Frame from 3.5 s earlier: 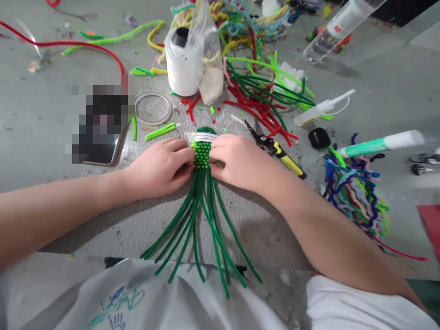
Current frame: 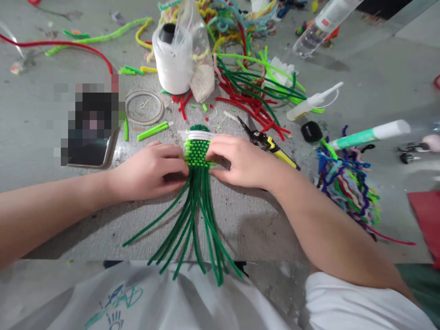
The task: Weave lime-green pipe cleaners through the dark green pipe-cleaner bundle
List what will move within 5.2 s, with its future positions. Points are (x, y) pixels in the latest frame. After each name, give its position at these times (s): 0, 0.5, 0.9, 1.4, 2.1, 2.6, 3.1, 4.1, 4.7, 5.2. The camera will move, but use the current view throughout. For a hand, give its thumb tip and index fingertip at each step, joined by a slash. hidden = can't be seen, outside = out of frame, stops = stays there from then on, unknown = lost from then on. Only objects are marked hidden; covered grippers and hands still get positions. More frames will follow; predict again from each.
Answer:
left hand: (185, 173)/(182, 180) (185, 185)/(179, 194) (180, 182)/(191, 188) (183, 185)/(186, 192) (183, 185)/(184, 186) (176, 224)/(169, 232) (164, 246)/(162, 232) (187, 189)/(186, 192) (187, 190)/(183, 192) (189, 188)/(198, 196)
right hand: (210, 168)/(210, 168) (212, 162)/(211, 170) (203, 169)/(206, 173) (198, 172)/(205, 176) (197, 172)/(207, 173) (198, 172)/(205, 175) (197, 171)/(206, 174) (199, 172)/(200, 173) (197, 177)/(199, 180) (202, 179)/(201, 180)

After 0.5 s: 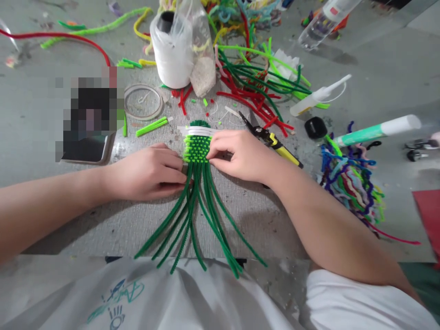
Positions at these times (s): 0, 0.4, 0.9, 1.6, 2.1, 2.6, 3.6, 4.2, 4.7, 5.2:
left hand: (184, 181)/(178, 190) (179, 179)/(190, 184) (182, 181)/(184, 189) (182, 182)/(183, 183) (174, 220)/(167, 229) (162, 242)/(161, 229) (185, 185)/(185, 188) (185, 187)/(182, 189) (188, 185)/(197, 193) (200, 196)/(195, 188)
right hand: (212, 158)/(210, 166) (202, 166)/(206, 169) (197, 169)/(204, 173) (196, 168)/(206, 170) (197, 168)/(205, 171) (196, 168)/(205, 171) (198, 169)/(199, 169) (196, 173)/(198, 176) (201, 175)/(200, 176) (207, 142)/(210, 145)

